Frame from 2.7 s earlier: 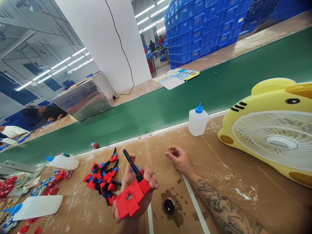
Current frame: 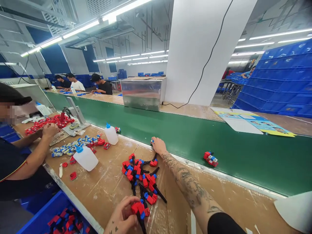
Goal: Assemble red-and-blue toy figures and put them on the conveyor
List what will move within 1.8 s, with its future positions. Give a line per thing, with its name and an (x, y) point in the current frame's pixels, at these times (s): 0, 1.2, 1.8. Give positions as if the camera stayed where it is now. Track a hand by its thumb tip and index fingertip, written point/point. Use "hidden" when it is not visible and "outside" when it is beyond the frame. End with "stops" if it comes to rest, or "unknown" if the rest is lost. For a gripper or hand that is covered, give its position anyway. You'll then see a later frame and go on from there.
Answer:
red, blue and white toy body: (153, 142) outside outside
red-and-blue toy part with black rod: (139, 211) (170, 225) outside
left hand: (138, 215)/(139, 201) (169, 231)/(168, 220) outside
right hand: (152, 143)/(151, 139) outside/(242, 214) outside/(246, 218)

